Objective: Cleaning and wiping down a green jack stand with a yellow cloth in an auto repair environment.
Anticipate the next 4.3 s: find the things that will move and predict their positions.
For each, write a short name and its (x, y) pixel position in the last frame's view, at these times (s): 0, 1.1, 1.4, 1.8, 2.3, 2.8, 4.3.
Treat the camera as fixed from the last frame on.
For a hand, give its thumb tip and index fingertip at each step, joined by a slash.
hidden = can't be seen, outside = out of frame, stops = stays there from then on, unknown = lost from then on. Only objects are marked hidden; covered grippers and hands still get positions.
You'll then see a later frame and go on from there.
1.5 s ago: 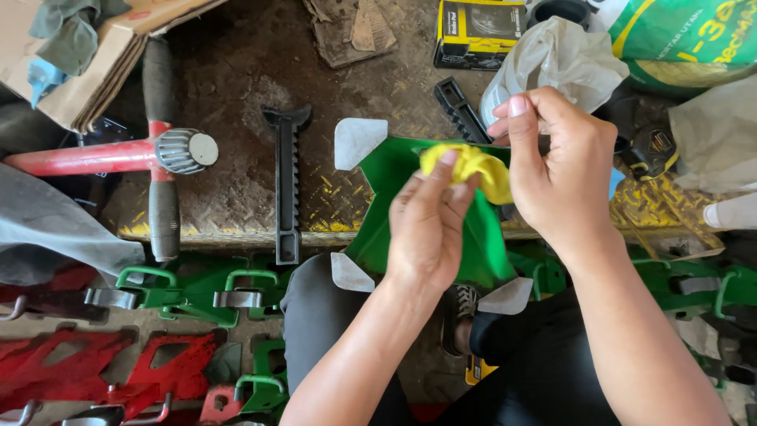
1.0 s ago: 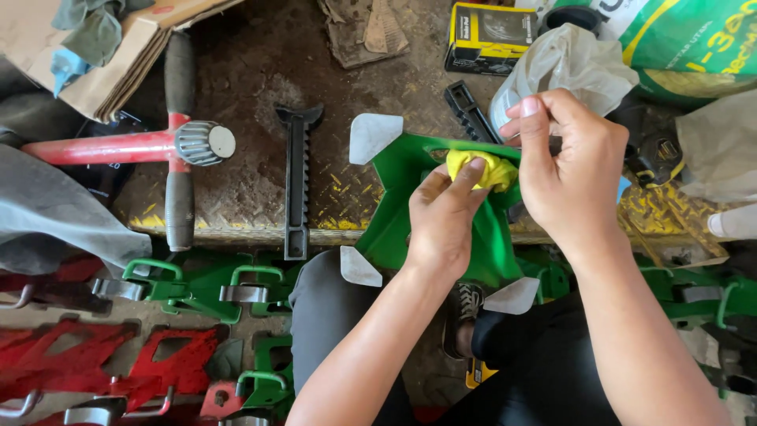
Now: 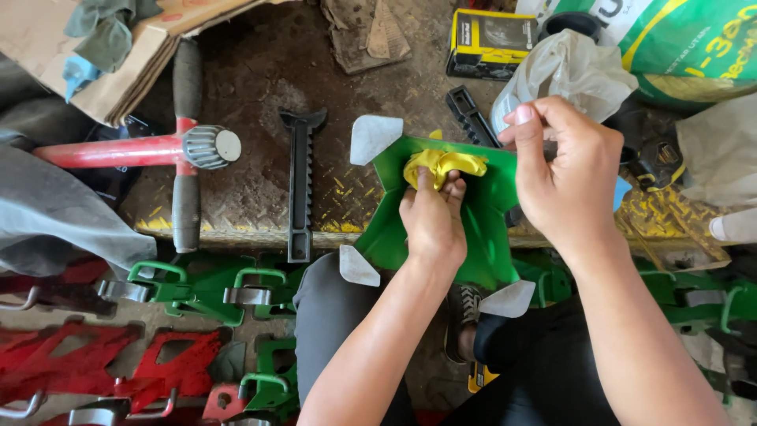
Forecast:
yellow cloth: (442, 167) (450, 167) (468, 165) (475, 171) (472, 161) (445, 169) (458, 166)
left hand: (420, 167)/(434, 166) (437, 169)/(439, 163) (463, 162)/(468, 146) (485, 177)/(482, 163) (481, 166)/(472, 145) (432, 158)/(442, 149) (442, 154)/(458, 146)

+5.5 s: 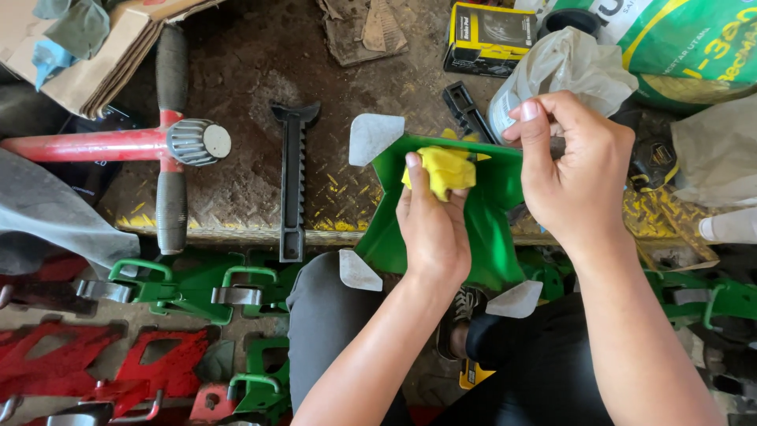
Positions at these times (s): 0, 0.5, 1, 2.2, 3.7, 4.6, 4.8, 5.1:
green jack stand: (445, 212) (445, 211) (445, 213) (493, 201) (502, 163) (491, 144) stops
yellow cloth: (441, 170) (486, 170) (491, 166) (540, 108) (464, 112) (468, 67) (454, 73) (445, 97)
left hand: (413, 157)/(443, 148) (504, 170)/(490, 158) (518, 168)/(517, 164) (480, 135)/(441, 104) (438, 42)/(465, 77) (403, 28)/(446, 39) (401, 30)/(443, 37) (406, 26)/(437, 34)
right hand: (524, 99)/(519, 122) (529, 97)/(522, 120) (532, 99)/(521, 121) (528, 89)/(559, 89) (462, 123)/(468, 102) (453, 78)/(466, 56) (441, 93)/(451, 62) (437, 115)/(435, 79)

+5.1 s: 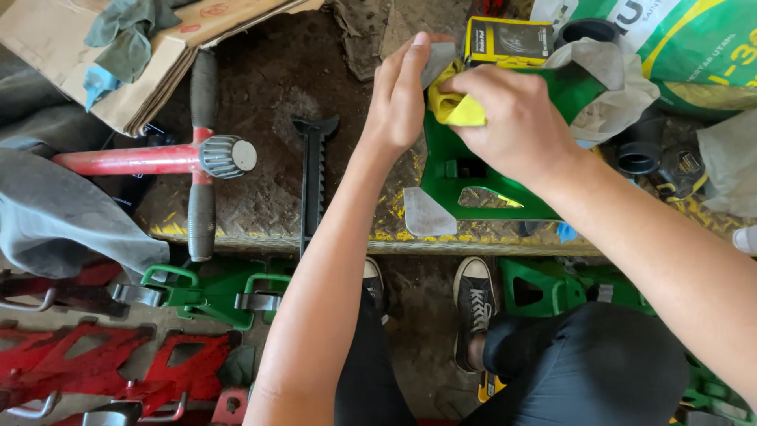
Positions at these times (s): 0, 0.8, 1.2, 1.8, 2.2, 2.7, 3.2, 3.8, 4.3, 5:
green jack stand: (503, 144) (475, 129) (483, 131) (494, 128) (496, 137) (494, 155) (500, 167) (502, 163) (508, 188) (514, 211)
yellow cloth: (454, 101) (417, 103) (420, 122) (432, 120) (432, 149) (439, 195) (449, 219) (502, 187) (466, 209) (445, 250)
left hand: (417, 37)/(447, 43) (377, 35)/(406, 58) (388, 35)/(411, 61) (400, 27)/(416, 64) (397, 35)/(411, 77) (401, 48)/(437, 57) (417, 54)/(455, 70) (426, 50)/(464, 78) (424, 83)/(462, 105) (438, 123)/(475, 133)
right hand: (447, 118)/(445, 84) (434, 110)/(403, 94) (438, 117)/(427, 105) (450, 120)/(446, 116) (450, 138)/(449, 136) (439, 199)/(433, 188) (452, 233)/(439, 213) (526, 213)/(531, 198) (490, 219)/(490, 210) (469, 250)/(456, 248)

